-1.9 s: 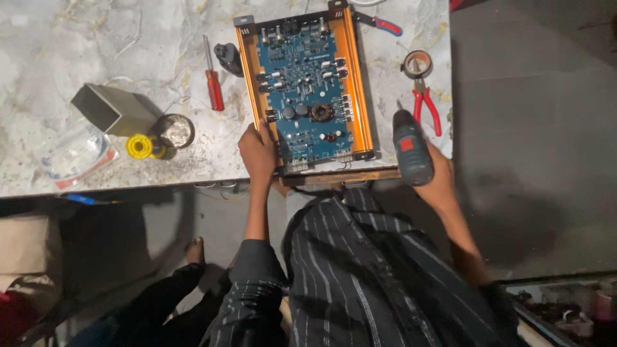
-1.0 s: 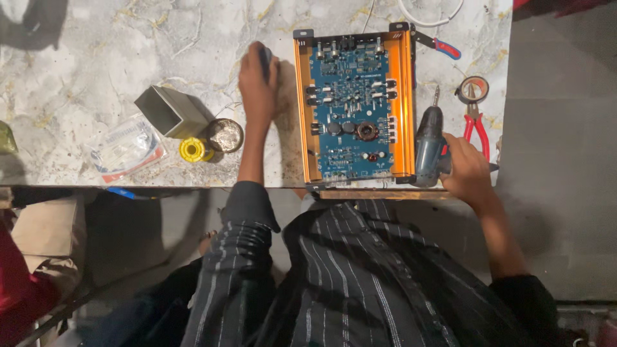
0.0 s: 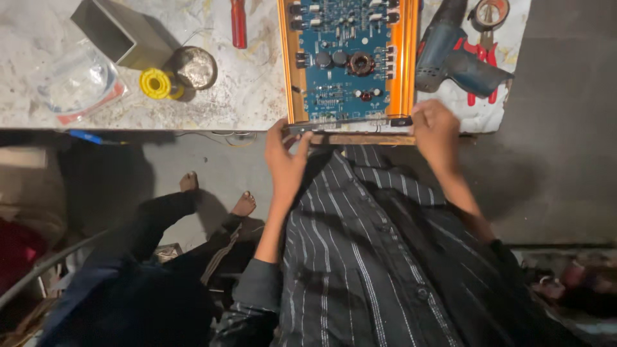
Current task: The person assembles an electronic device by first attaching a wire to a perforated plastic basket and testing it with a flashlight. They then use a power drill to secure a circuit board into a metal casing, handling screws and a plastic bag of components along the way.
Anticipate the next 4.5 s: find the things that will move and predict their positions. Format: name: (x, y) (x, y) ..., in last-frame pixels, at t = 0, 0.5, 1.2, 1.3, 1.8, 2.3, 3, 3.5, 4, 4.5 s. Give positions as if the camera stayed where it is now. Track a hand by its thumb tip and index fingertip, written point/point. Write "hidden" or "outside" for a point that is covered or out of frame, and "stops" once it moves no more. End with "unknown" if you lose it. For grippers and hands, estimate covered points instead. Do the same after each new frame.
orange amplifier casing with blue circuit board: (347, 40) (345, 42) (343, 48) (342, 48) (344, 47) (349, 42) (348, 26) (347, 21) stops
left hand: (308, 133)/(287, 117) (290, 130)/(284, 83) (284, 136)/(288, 81) (284, 137)/(288, 81) (281, 133)/(280, 86) (287, 134)/(287, 116) (290, 123)/(278, 92) (289, 119)/(295, 93) (288, 114)/(296, 96) (289, 113)/(280, 96)
right hand: (418, 107)/(418, 103) (405, 126)/(412, 84) (406, 129)/(401, 114) (406, 129)/(401, 114) (406, 129)/(401, 102) (414, 124)/(418, 81) (398, 120)/(418, 75) (404, 109)/(400, 77) (404, 109)/(397, 93) (406, 109)/(411, 67)

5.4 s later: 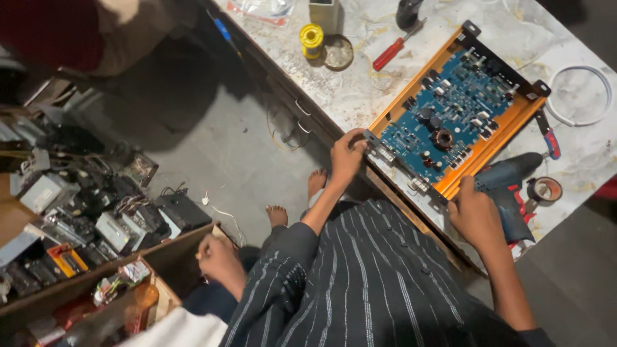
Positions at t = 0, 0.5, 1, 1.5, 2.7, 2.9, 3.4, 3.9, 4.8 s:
clear plastic bag with blue print: hidden hidden hidden (370, 101) (372, 105) (373, 105) (368, 108) (373, 90) (379, 66)
left hand: (364, 141)/(364, 131) (300, 139)/(306, 134) (255, 124)/(264, 126) (345, 105)/(324, 90) (366, 96)/(376, 95) (369, 117)/(375, 101) (366, 123)/(370, 110) (374, 108)/(374, 97) (396, 38)/(390, 19)
right hand: (451, 204)/(464, 189) (422, 175)/(428, 157) (360, 160)/(356, 140) (422, 161)/(424, 147) (377, 109)/(385, 94) (373, 114)/(384, 99) (375, 115)/(385, 104) (381, 101)/(385, 86) (480, 224)/(513, 211)

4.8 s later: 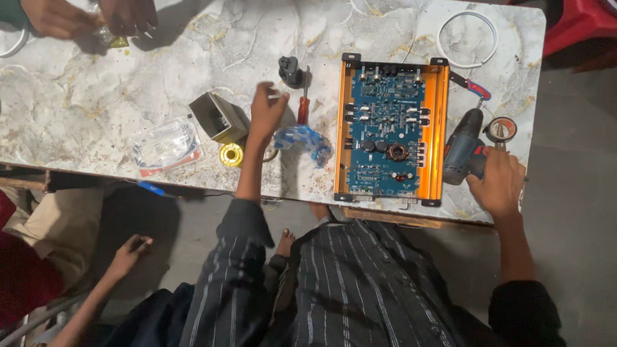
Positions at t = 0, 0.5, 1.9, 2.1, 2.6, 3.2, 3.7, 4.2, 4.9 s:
blue-grey cordless drill: (465, 152) (568, 123) (571, 63) (583, 72) (599, 88) (551, 95) outside (595, 145) (459, 161)
black drill battery: (291, 72) (283, 43) (409, 144) (408, 148) (406, 150) (405, 167) (408, 179) (491, 185) (523, 199)
left hand: (293, 90)/(277, 76) (302, 55)/(285, 47) (420, 164)/(380, 127) (430, 164)/(381, 127) (375, 100)/(411, 147) (403, 119)/(416, 180) (331, 106)/(389, 90) (368, 106)/(395, 83) (284, 186)/(281, 182)
right hand: (471, 178)/(487, 151) (515, 151)/(538, 131) (523, 61)/(505, 44) (549, 58)/(528, 41) (539, 84)/(530, 48) (481, 124)/(469, 86) (527, 147)/(535, 98) (510, 158)/(527, 132) (464, 183)/(481, 159)

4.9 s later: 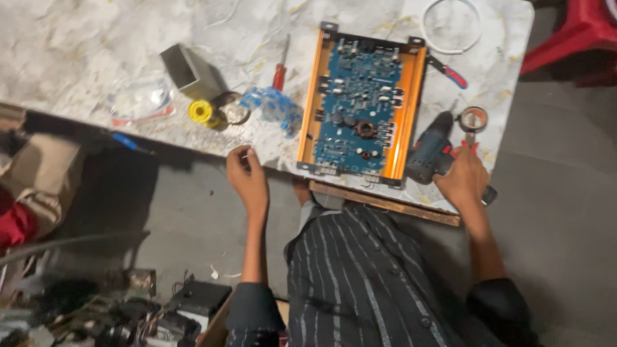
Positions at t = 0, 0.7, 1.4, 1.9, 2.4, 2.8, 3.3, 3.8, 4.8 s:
clear plastic bag with blue print: (272, 106) (270, 97) (271, 105) (270, 113) (275, 123) (268, 120) (252, 135) (247, 136) (199, 87)
red-handled screwdriver: (281, 67) (281, 67) (281, 67) (281, 67) (281, 67) (281, 67) (281, 67) (281, 67) (213, 36)
yellow solder spool: (202, 112) (202, 112) (202, 112) (202, 112) (202, 112) (202, 112) (202, 112) (202, 112) (151, 74)
grey rectangular metal tube: (188, 72) (188, 72) (188, 72) (188, 72) (188, 72) (188, 72) (188, 72) (188, 72) (158, 36)
clear packet with red stripe: (140, 100) (140, 100) (140, 100) (140, 100) (140, 100) (140, 100) (140, 100) (140, 100) (116, 98)
left hand: (251, 151)/(249, 148) (284, 115)/(283, 110) (255, 105)/(266, 118) (247, 103)/(260, 113) (256, 110)/(260, 113) (243, 118)/(246, 115) (205, 146)/(210, 129) (234, 138)/(212, 130) (186, 85)/(158, 87)
right hand: (436, 176)/(455, 153) (380, 127)/(384, 111) (288, 128)/(294, 118) (299, 94)/(307, 110) (297, 101)/(304, 95) (302, 93)/(303, 88) (292, 106)/(291, 101) (276, 109)/(290, 97) (205, 64)/(222, 42)

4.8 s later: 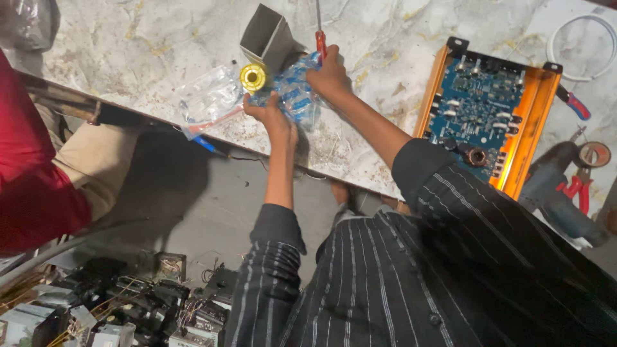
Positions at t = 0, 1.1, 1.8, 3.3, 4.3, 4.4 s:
orange amplifier casing with blue circuit board: (484, 127) (484, 127) (484, 127) (484, 127) (471, 130) (470, 129)
clear plastic bag with blue print: (294, 92) (356, 100) (422, 71) (288, 117) (351, 215) (351, 215)
red-handled screwdriver: (320, 39) (305, 26) stops
yellow solder spool: (253, 77) (238, 61) stops
grey rectangular metal tube: (267, 37) (253, 24) stops
left hand: (275, 87)/(242, 85) (325, 73)/(314, 51) (335, 99)/(329, 87) (292, 142)/(264, 128) (400, 193)/(407, 171) (394, 190)/(406, 175)
right hand: (303, 67)/(323, 44) (364, 128)/(364, 82) (434, 38)/(440, 41) (424, 96)/(413, 98) (487, 217)/(497, 197) (485, 214)/(489, 202)

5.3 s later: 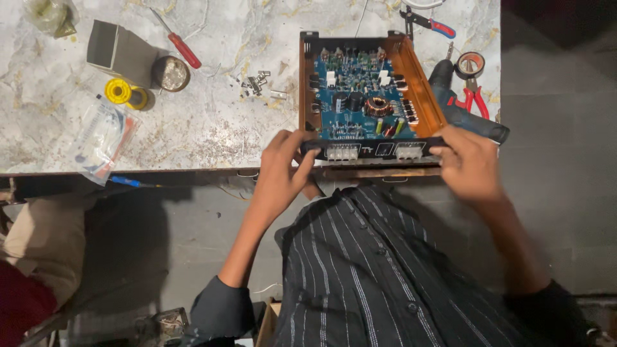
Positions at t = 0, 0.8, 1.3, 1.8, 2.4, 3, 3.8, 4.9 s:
orange amplifier casing with blue circuit board: (364, 98) (389, 60) (393, 32) (384, 41) (382, 42) (380, 43) stops
left hand: (315, 153)/(309, 139) (332, 86)/(303, 20) (334, 65)/outside (334, 84)/(300, 14) (329, 87)/(290, 16) (321, 63)/(284, 27) (326, 76)/(282, 21) (323, 77)/(284, 23)
right hand: (443, 147)/(436, 138) (474, 57)/(461, 36) (458, 65)/outside (448, 71)/outside (438, 76)/(469, 3) (478, 40)/outside (464, 50)/(467, 19) (460, 52)/(468, 18)

